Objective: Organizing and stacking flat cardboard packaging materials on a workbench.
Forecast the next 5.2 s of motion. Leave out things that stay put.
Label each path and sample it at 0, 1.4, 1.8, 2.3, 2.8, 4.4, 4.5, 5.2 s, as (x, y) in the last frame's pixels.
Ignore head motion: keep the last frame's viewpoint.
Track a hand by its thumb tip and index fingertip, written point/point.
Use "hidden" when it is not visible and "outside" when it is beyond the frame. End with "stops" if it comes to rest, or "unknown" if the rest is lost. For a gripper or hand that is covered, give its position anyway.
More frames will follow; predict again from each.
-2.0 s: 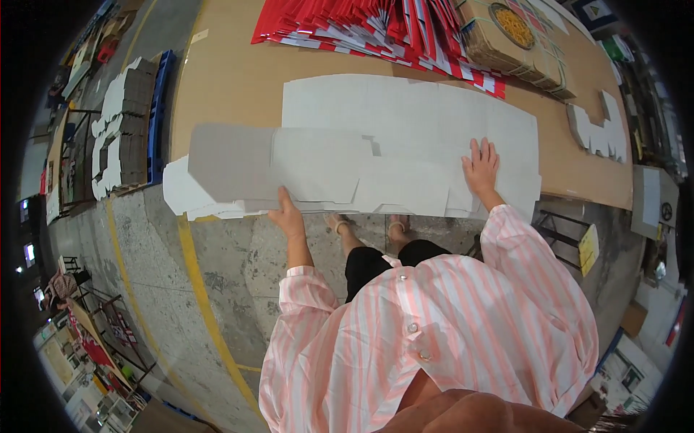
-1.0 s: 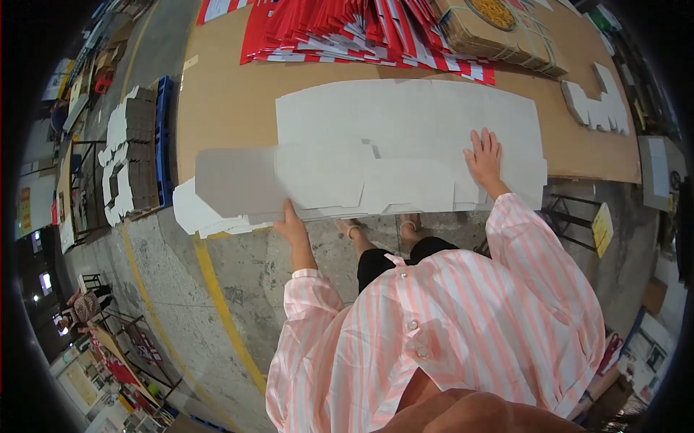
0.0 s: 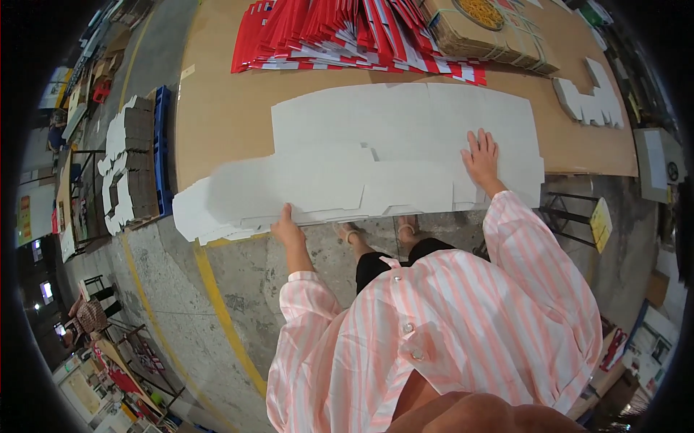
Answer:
stack of large white die-cut cardboard sheets: (386, 154) (371, 162) (371, 161) (381, 156) (391, 152) (392, 152) (392, 152) (400, 152)
left hand: (288, 205)/(287, 203) (278, 206)/(286, 197) (275, 208)/(286, 196) (286, 210)/(273, 214) (303, 222)/(311, 200) (340, 201)/(336, 196) (341, 200)/(337, 196) (341, 198)/(331, 195)
right hand: (464, 153)/(472, 133) (474, 152)/(478, 133) (475, 149)/(479, 131) (471, 151)/(477, 133) (463, 153)/(470, 133) (440, 133)/(433, 127) (441, 133)/(433, 124) unknown

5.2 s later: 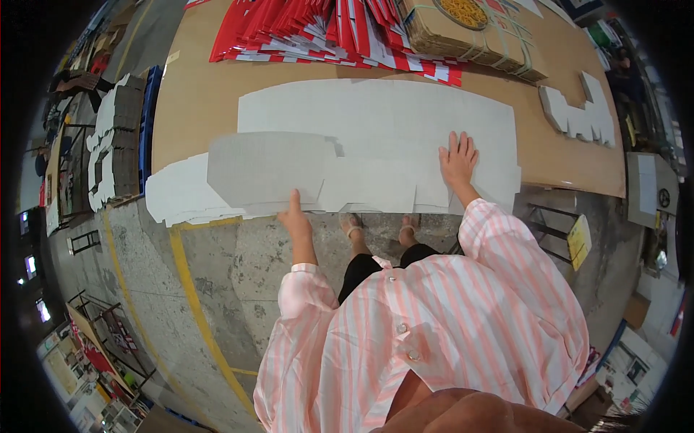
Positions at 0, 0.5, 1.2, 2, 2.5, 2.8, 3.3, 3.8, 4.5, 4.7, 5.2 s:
stack of large white die-cut cardboard sheets: (358, 148) (362, 147) (363, 148) (349, 148) (366, 147) (372, 146) (368, 146) (381, 146) stops
left hand: (293, 192)/(286, 188) (289, 192)/(286, 188) (292, 193)/(289, 189) (239, 195)/(242, 187) (250, 191)/(250, 189) (245, 191)/(250, 188) (265, 205)/(272, 190) (348, 181)/(339, 173) (294, 189)/(292, 183) (298, 186)/(293, 183) (440, 203)/(448, 181)

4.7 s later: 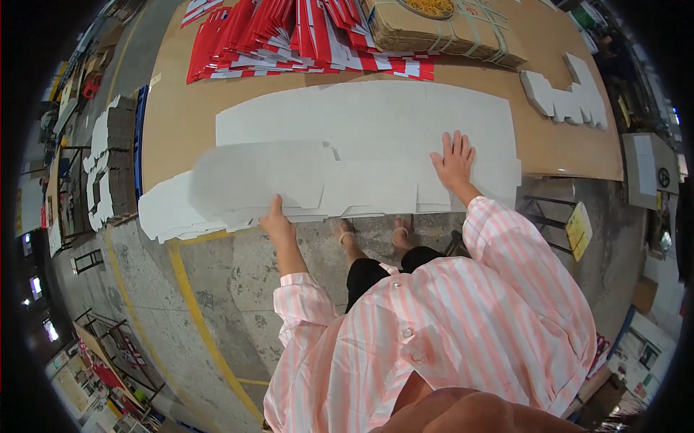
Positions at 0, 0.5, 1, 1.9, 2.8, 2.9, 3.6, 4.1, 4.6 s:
stack of large white die-cut cardboard sheets: (349, 149) (340, 151) (347, 152) (336, 157) (331, 154) (330, 156) (345, 148) (389, 148) (382, 147)
left hand: (275, 197)/(271, 194) (411, 204)/(416, 179) (273, 201)/(275, 197) (259, 205)/(268, 193) (250, 209)/(261, 194) (251, 208)/(261, 196) (287, 209)/(298, 192) (391, 179)/(379, 157) (384, 195)/(372, 180)

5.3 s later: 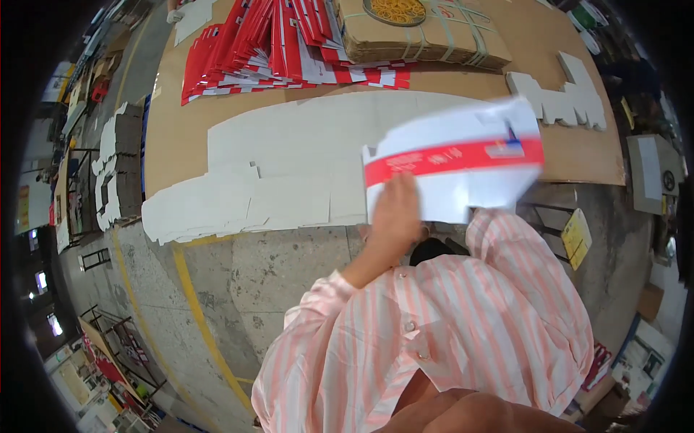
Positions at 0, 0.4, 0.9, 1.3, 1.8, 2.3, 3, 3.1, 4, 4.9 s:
stack of large white die-cut cardboard sheets: (338, 159) (381, 157) (371, 161) (363, 165) (368, 154) (356, 156) (360, 157) (348, 163) (329, 162) (336, 162)
small stack of notched white cardboard cutouts: (558, 102) (558, 102) (558, 102) (562, 99) (560, 74) stops
left hand: (398, 201)/(398, 180) (303, 212)/(298, 205) (286, 211)/(286, 207) (286, 213)/(288, 211) (297, 201)/(298, 202) (424, 204)/(425, 180) (302, 207)/(302, 213) (299, 205)/(302, 207) (281, 206)/(286, 199) (297, 206)/(280, 210)

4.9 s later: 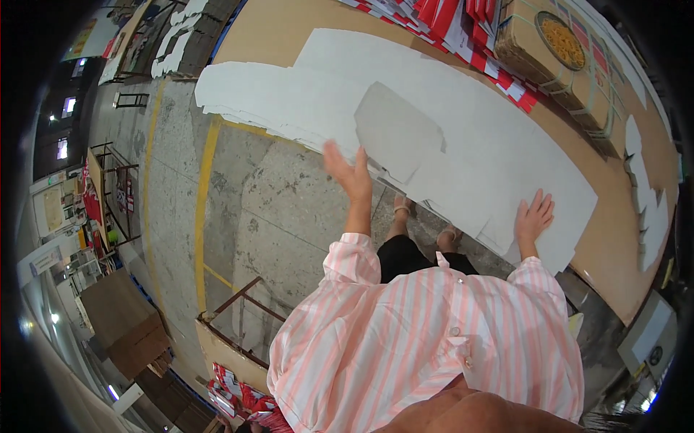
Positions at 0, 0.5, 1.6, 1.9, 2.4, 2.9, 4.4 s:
stack of large white die-cut cardboard sheets: (423, 130) (452, 144) (457, 147) (458, 148) (460, 149) (458, 147) (444, 142)
left hand: (364, 148)/(344, 141) (392, 151)/(383, 147) (386, 154)/(380, 157) (369, 144)/(368, 145) (363, 135)/(366, 137) (361, 137)/(362, 134) (391, 140)/(386, 136)
right hand: (523, 202)/(542, 191) (528, 205)/(547, 196) (530, 209)/(550, 202) stops

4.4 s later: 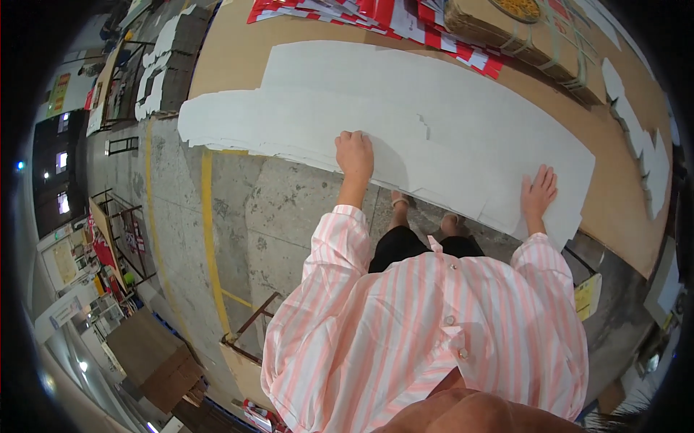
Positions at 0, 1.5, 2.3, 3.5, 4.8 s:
stack of large white die-cut cardboard sheets: (418, 127) (430, 133) (450, 130) (473, 147) (438, 129)
left hand: (365, 137)/(359, 134) (438, 44)/(438, 46) (441, 45)/(444, 48) (535, 94)/(537, 95) (498, 74)/(504, 74)
right hand: (526, 177)/(545, 166) (522, 173)/(541, 164) (519, 171)/(539, 162) (513, 225)/(510, 208) (469, 217)/(459, 196)

